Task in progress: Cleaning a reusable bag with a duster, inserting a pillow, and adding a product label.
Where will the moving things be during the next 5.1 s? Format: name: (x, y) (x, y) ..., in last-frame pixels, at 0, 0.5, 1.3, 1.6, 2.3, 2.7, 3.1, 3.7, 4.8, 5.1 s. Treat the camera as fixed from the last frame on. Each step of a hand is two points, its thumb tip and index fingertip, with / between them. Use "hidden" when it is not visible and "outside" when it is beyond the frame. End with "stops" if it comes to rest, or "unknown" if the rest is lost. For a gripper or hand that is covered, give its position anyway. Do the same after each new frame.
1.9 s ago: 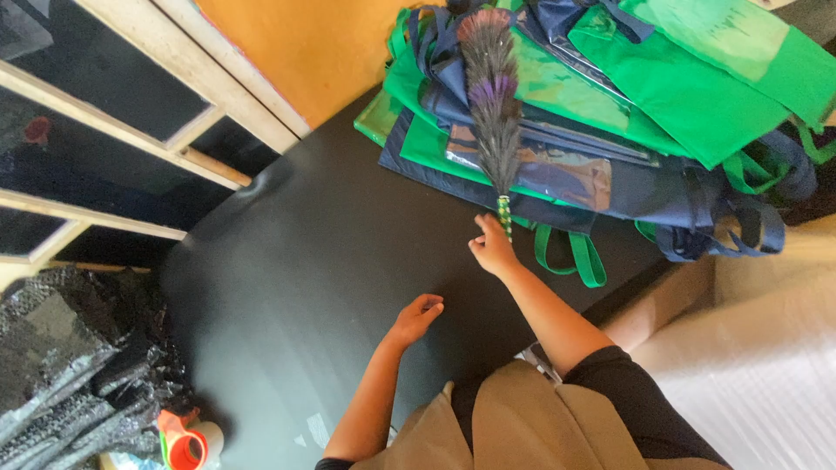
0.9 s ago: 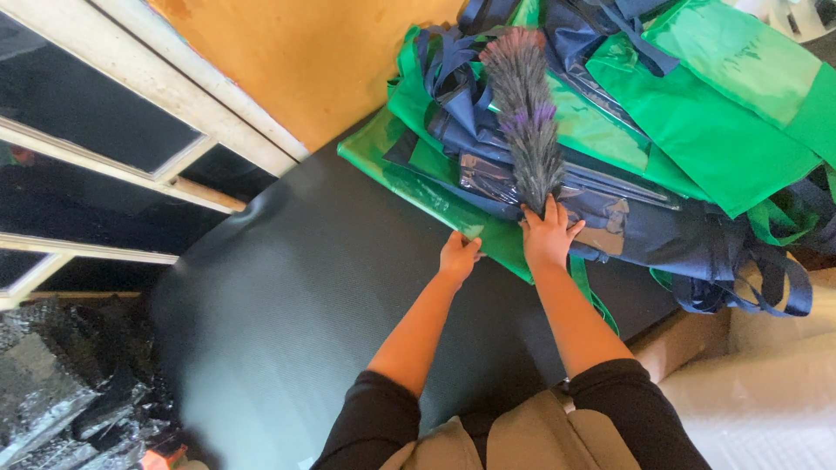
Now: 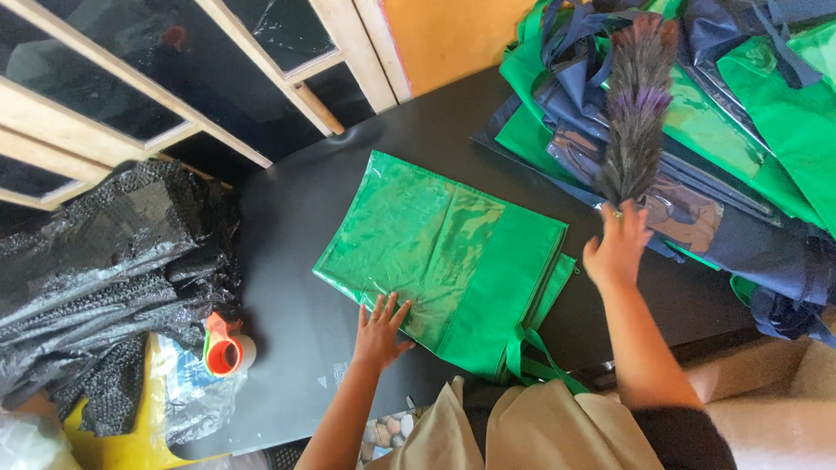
green tote bag with clear window: (441, 258) (415, 278) (426, 275) (374, 213) (381, 269) (387, 272) (402, 276) stops
feather duster: (636, 124) (636, 124) (636, 124) (636, 124) (636, 124) (636, 124) (636, 124) (629, 131) (334, 315) (334, 336)
left hand: (410, 348)/(407, 302) (415, 332)/(418, 330) (366, 333)/(352, 331) (324, 331)/(328, 325) (350, 350)/(331, 363) (370, 363)/(346, 369) (317, 388)/(303, 414) (321, 379)/(284, 380) (318, 379)/(287, 385) (319, 377)/(290, 383)
right hand: (593, 241)/(604, 207) (553, 302)/(559, 277) (497, 265)/(506, 251) (450, 292)/(459, 198) (474, 278)/(483, 264) (453, 277)/(456, 257) (534, 264)/(544, 251) (589, 236)/(613, 214) (417, 294)/(411, 287) (419, 302)/(412, 299)

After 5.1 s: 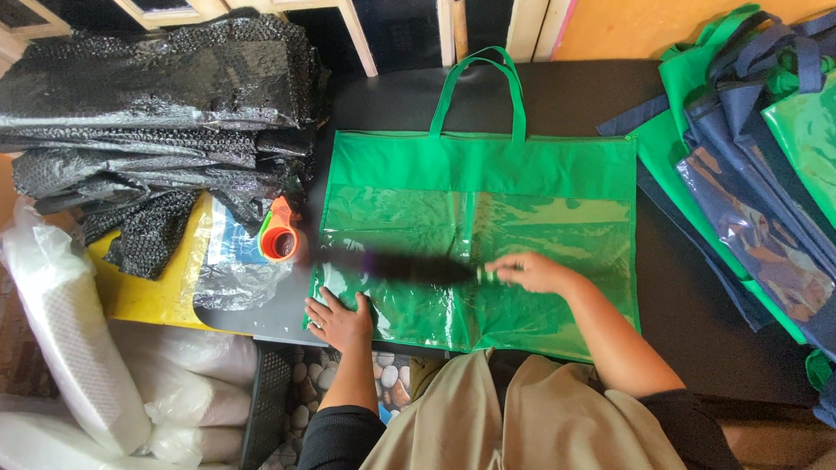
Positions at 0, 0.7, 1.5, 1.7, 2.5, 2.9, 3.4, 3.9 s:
feather duster: (411, 268) (483, 237) (480, 249) (497, 302) (626, 243) (660, 219) (658, 215) (810, 198)
left hand: (361, 302)/(330, 297) (360, 296)/(323, 290) (360, 297)/(322, 291) (359, 296)/(322, 291) (356, 294)/(319, 290) (356, 294)/(319, 290) (352, 288)/(317, 281) (360, 218)/(324, 194)
right hand: (499, 268)/(490, 262) (566, 274)/(560, 269) (595, 289)/(581, 280) (598, 298)/(587, 286) (686, 335)/(675, 316) (695, 322)/(689, 303) (689, 319)/(688, 303) (710, 272)/(758, 262)

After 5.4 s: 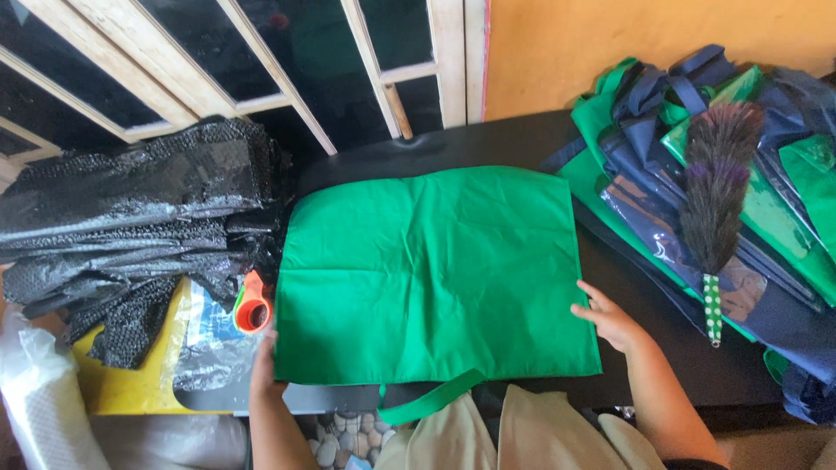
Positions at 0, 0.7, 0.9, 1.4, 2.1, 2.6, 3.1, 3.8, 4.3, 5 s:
feather duster: (716, 209) (707, 203) (602, 190) (397, 257) (388, 234) (395, 255) (449, 241) (449, 297) (488, 330) (574, 228)
left hand: (269, 331)/(273, 319) (334, 360)/(302, 355) (350, 352)/(314, 344) (351, 354)/(318, 343) (350, 355)/(318, 341) (350, 356)/(317, 341) (350, 355)/(317, 342) (352, 358)/(319, 343) (350, 356)/(317, 344) (347, 354)/(314, 343)
right hand: (577, 300)/(577, 280) (678, 293)/(701, 284) (571, 281)/(568, 278) (476, 267)/(463, 262) (464, 280)/(458, 266) (486, 292)/(477, 278) (530, 293)/(521, 279) (538, 303)/(529, 295) (585, 333)/(574, 328) (624, 309)/(617, 299)

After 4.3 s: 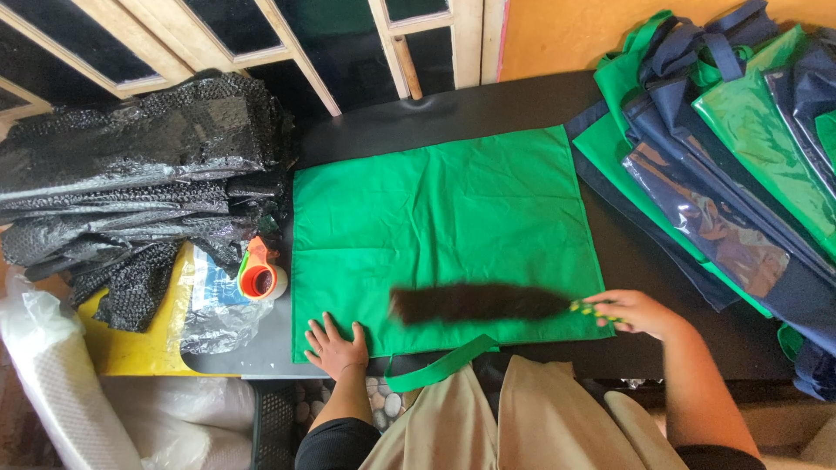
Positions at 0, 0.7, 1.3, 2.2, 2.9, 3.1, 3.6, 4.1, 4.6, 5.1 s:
green tote bag with clear window: (441, 243) (441, 243) (441, 243) (432, 241) (423, 171) (388, 150) (464, 215) (457, 210) stops
feather duster: (496, 303) (590, 201) (637, 184) (732, 178) stops
left hand: (356, 325)/(323, 313) (353, 323)/(320, 312) (352, 323)/(320, 312) (486, 334)/(460, 269) (441, 264)/(442, 238) (313, 276)/(340, 249) (350, 300)/(359, 295) (301, 300)/(273, 301) (434, 325)/(447, 289) (448, 288)/(452, 265)
right hand: (596, 309)/(584, 303) (637, 286)/(631, 275) (680, 277)/(684, 264) (537, 275)/(545, 255) (545, 255)/(550, 245) (540, 275)/(532, 262) (497, 318)/(483, 291) (454, 344)/(461, 306) (502, 409)/(518, 385) outside

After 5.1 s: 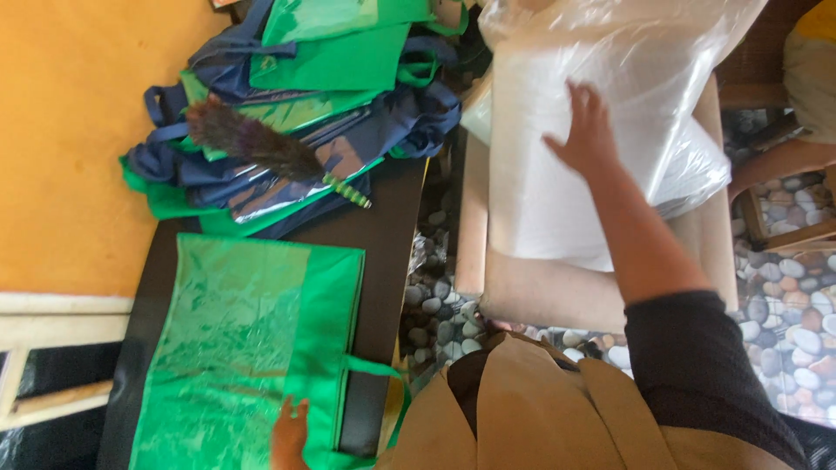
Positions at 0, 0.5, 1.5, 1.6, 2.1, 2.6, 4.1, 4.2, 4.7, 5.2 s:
feather duster: (268, 148) (268, 148) (268, 148) (268, 148) (268, 148) (268, 148) outside outside outside (265, 449)
white pillow in plastic wrap: (588, 150) (581, 153) (532, 94) (448, 137) (225, 400) (245, 404) (212, 426) stops
left hand: (315, 397)/(299, 384) (395, 292)/(386, 279) (327, 234)/(353, 231) (272, 320)/(299, 305) outside outside outside outside outside outside
right hand: (542, 144)/(565, 89) (579, 116)/(607, 74) (685, 25)/(732, 11) (563, 50)/(608, 40) (257, 290)/(272, 246) (285, 311)/(294, 267) (254, 411)/(226, 413) (275, 404)/(255, 406) (264, 399)/(251, 399) (291, 338)/(281, 337)

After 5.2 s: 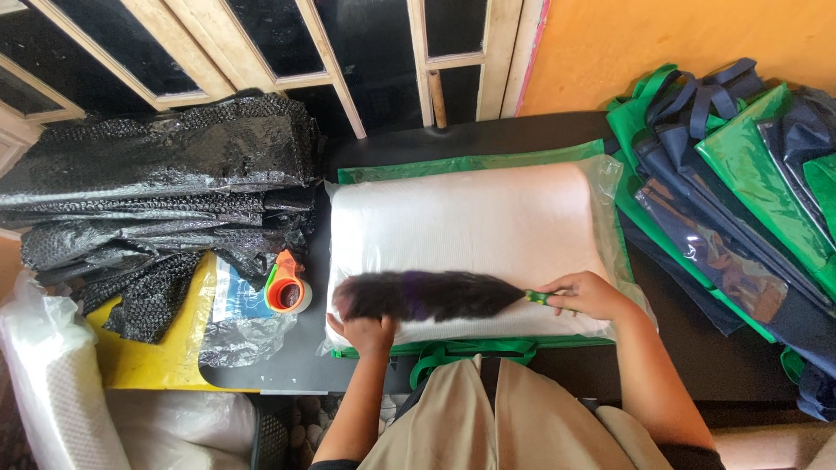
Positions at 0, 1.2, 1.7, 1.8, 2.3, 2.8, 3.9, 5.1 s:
feather duster: (444, 295) (541, 203) (585, 242) (637, 214) (614, 224) (598, 216) (725, 193) (477, 216)
white pillow in plastic wrap: (468, 252) (468, 252) (468, 252) (468, 252) (468, 252) (468, 252) (486, 287) (484, 239)
left hand: (383, 303)/(364, 288) (378, 303)/(360, 283) (379, 301)/(359, 283) (379, 301)/(359, 284) (379, 302)/(359, 284) (377, 302)/(357, 284) (275, 312)/(278, 283) (384, 303)/(339, 285)
right hand: (549, 296)/(542, 282) (596, 276)/(594, 261) (658, 318)/(653, 307) (673, 305)/(673, 297) (654, 297)/(654, 290) (645, 308)/(644, 298) (680, 276)/(674, 252) (600, 280)/(594, 278)

